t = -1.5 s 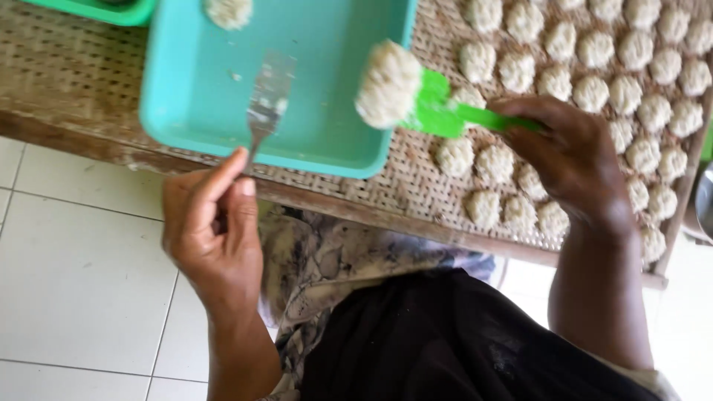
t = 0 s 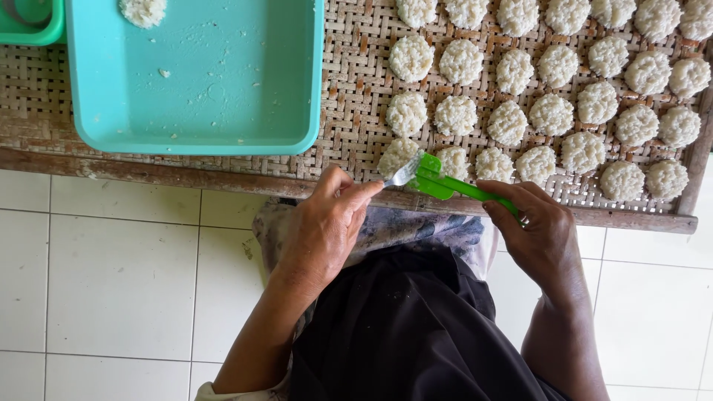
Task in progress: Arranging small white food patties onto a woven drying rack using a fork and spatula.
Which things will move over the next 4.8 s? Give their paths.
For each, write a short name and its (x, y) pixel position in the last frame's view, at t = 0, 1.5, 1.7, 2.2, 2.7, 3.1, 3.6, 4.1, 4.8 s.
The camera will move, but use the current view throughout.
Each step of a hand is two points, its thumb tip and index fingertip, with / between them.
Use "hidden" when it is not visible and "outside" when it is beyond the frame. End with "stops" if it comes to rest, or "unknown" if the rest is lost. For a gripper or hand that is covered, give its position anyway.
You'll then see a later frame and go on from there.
metal fork: (392, 179) (366, 192) (368, 178) (365, 187) (361, 191) (382, 190) (367, 192) (350, 189) (347, 192)
green plastic spatula: (457, 186) (465, 182) (466, 166) (460, 166) (458, 175) (463, 179) (466, 177) (439, 149) (452, 147)
left hand: (363, 203)/(375, 181) (338, 215)/(349, 195) (340, 201)/(348, 183) (338, 209)/(348, 191) (333, 212)/(345, 195) (352, 214)/(360, 195) (338, 217)/(346, 201) (324, 216)/(330, 198) (322, 217)/(329, 203)
right hand: (486, 208)/(481, 184) (513, 207)/(509, 190) (517, 188)/(515, 174) (509, 185)/(507, 178) (510, 194)/(508, 186) (512, 203)/(508, 184) (525, 195)/(519, 187) (499, 152)/(494, 152) (512, 154)/(502, 151)

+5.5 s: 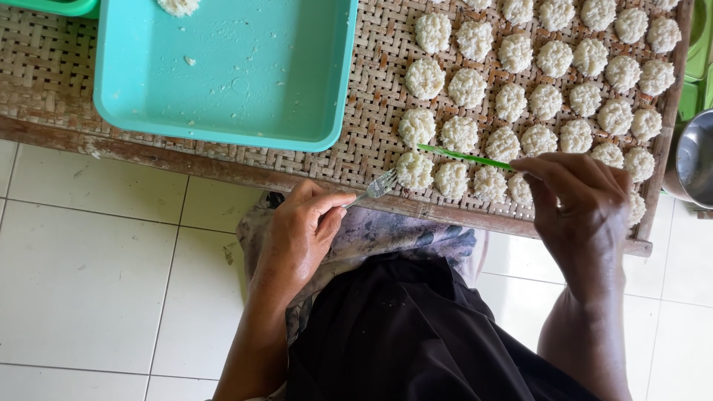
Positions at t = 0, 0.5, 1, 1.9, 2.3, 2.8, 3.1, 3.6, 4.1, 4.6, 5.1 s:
metal fork: (370, 192) (374, 188) (363, 186) (365, 192) (368, 177) (470, 131) (476, 131) (432, 121) (432, 128) (427, 119) (423, 95)
green plastic spatula: (470, 158) (470, 171) (485, 185) (480, 163) (493, 148) (422, 118) (442, 109) (382, 104) (385, 109) (377, 102) (380, 70)
left hand: (341, 214)/(350, 199) (349, 208)/(357, 194) (337, 208)/(345, 191) (337, 214)/(346, 199) (344, 205)/(349, 184) (435, 164)/(439, 163) (449, 173)/(445, 176) (405, 149)/(399, 158) (402, 153)/(398, 162) (397, 144)/(392, 154) (394, 135)/(386, 131)
right hand: (523, 166)/(517, 165) (524, 183)/(515, 178) (552, 191)/(544, 191) (528, 155)/(521, 160) (549, 167)/(553, 155) (456, 173)/(471, 167) (461, 174)/(470, 164) (435, 198)/(416, 195) (440, 191)/(429, 197) (418, 252)/(430, 244) (388, 182)/(414, 140)

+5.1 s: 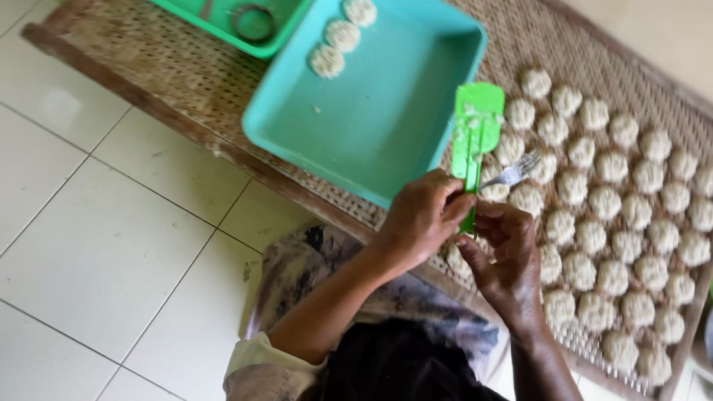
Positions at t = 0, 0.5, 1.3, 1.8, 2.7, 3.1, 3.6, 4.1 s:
metal fork: (501, 178) (347, 111) (253, 76) (262, 69) (258, 51) (274, 41) (549, 13) (585, 14)
green plastic spatula: (474, 150) (475, 101) (363, 28) (394, 55) (360, 45) (494, 19) (607, 38) (606, 29)
white rice patty: (326, 61) (326, 61) (326, 61) (326, 61) (311, 20) outside (566, 21) (565, 16)
left hand: (469, 201)/(460, 196) (322, 139)/(329, 121) (236, 118)/(243, 92) (241, 104)/(246, 80) (242, 95)/(248, 69) (254, 93)/(263, 61) (510, 29)/(543, 9) (553, 26)/(580, 12)
right hand: (454, 238)/(486, 209) (493, 153)/(492, 134) (400, 54)/(387, 42) (432, 70)/(423, 54) (383, 69)/(374, 46) (522, 63)/(517, 30) (638, 67)/(632, 45) (639, 46)/(631, 24)

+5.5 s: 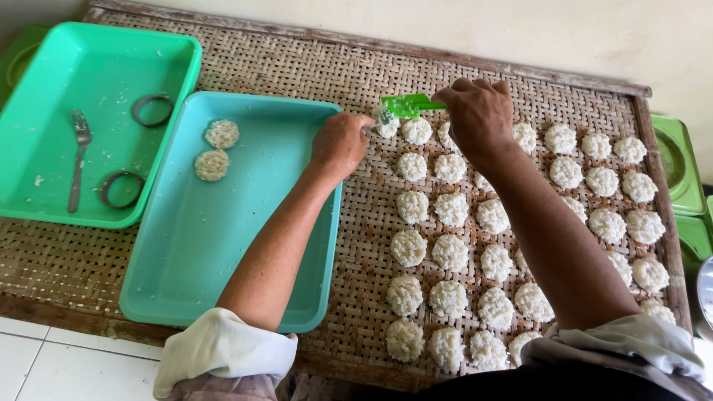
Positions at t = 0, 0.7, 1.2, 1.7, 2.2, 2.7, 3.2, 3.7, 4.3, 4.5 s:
metal fork: (377, 123) (372, 120) (372, 113) (348, 108) (357, 121) (370, 131) (366, 129) (364, 127) stops
green plastic spatula: (421, 104) (429, 107) (421, 91) (401, 102) (408, 109) (430, 110) (430, 101) (429, 122) (421, 119) (419, 111)
left hand: (358, 134)/(372, 124) (352, 130)/(366, 120) (348, 129)/(363, 117) (330, 117)/(341, 110) (338, 132)/(349, 124) (348, 144)/(362, 131) (345, 141)/(357, 127) (345, 138)/(355, 126) (344, 135)/(354, 127) (340, 133)/(352, 125)
right hand: (458, 106)/(442, 101) (457, 103)/(447, 99) (457, 84)/(455, 103) (437, 86)/(444, 97) (443, 90)/(444, 101) (467, 93)/(469, 103) (472, 86)/(475, 93) (472, 110)/(458, 106) (453, 101)/(451, 108) (453, 102)/(446, 106)

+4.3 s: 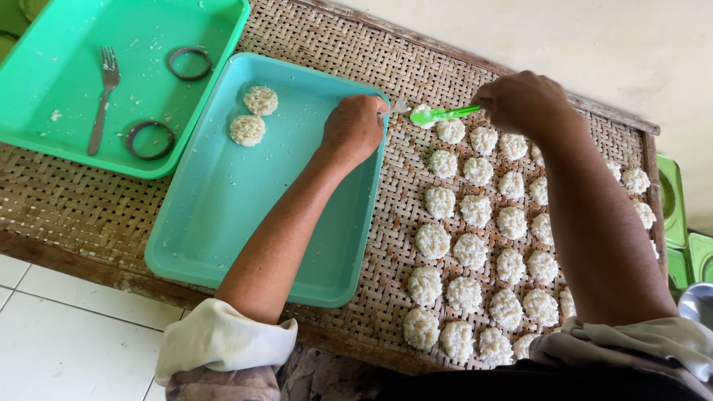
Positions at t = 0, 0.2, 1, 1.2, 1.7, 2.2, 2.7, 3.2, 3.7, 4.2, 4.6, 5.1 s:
metal fork: (391, 110) (391, 110) (393, 111) (393, 112) (389, 110) (389, 110) (382, 105) (228, 105) (190, 130) (174, 128) (174, 131) (207, 125)
green plastic spatula: (449, 114) (448, 105) (470, 114) (464, 116) (464, 112) (462, 116) (462, 95) (389, 113) (296, 142) (273, 135) (262, 142) (361, 126)
white rice patty: (247, 129) (247, 129) (247, 129) (247, 129) (247, 129) (247, 129) (247, 129) (247, 129) (247, 129) (228, 132) (222, 132) (315, 115)
left hand: (372, 117)/(382, 112) (369, 115)/(382, 109) (374, 118)/(383, 110) (375, 119)/(385, 111) (367, 118)/(378, 111) (368, 119)/(377, 111) (360, 115)/(370, 106) (211, 125)/(218, 108) (180, 164)/(180, 142) (173, 166)/(167, 142) (173, 168)/(168, 142) (193, 161)/(197, 137)
right hand: (486, 100)/(480, 108) (484, 102)/(475, 105) (503, 111)/(501, 114) (496, 114)/(494, 118) (502, 101)/(491, 105) (502, 98)/(492, 101) (494, 79)/(489, 77) (428, 110)/(412, 105) (330, 143)/(320, 136) (302, 137)/(299, 134) (287, 158)/(276, 142) (393, 145)/(384, 129)

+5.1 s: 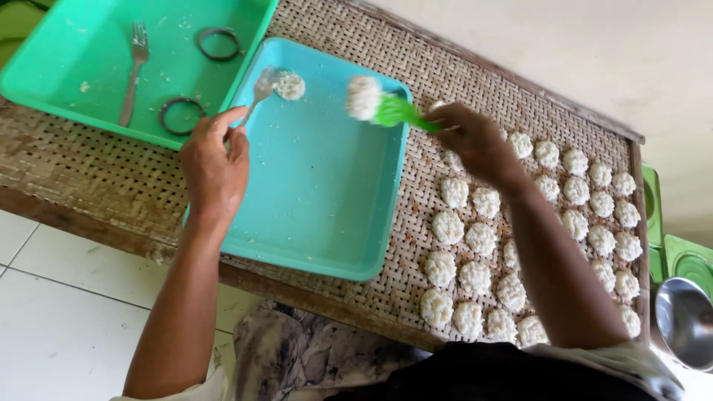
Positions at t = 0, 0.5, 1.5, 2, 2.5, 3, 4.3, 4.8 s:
metal fork: (256, 98) (426, 145) (427, 145) (421, 137) (415, 143) (415, 137) (414, 134) (410, 129)
green plastic spatula: (403, 113) (465, 146) (480, 141) (472, 138) (475, 142) (482, 130) (467, 147) (470, 121)
white rice patty: (363, 98) (434, 143) (440, 146) stops
left hand: (239, 132)/(246, 109) (408, 151)/(427, 141) (408, 154)/(423, 149) (403, 144)/(413, 139) (400, 147)/(409, 143) (398, 143)/(406, 137) (393, 144)/(404, 136) (390, 139)/(399, 130)
right hand: (432, 133)/(424, 118) (499, 156)/(489, 145) (518, 143)/(507, 137) (510, 143)/(499, 137) (509, 148)/(498, 142) (516, 141)/(506, 133) (513, 137)/(497, 137) (506, 123)/(494, 118)

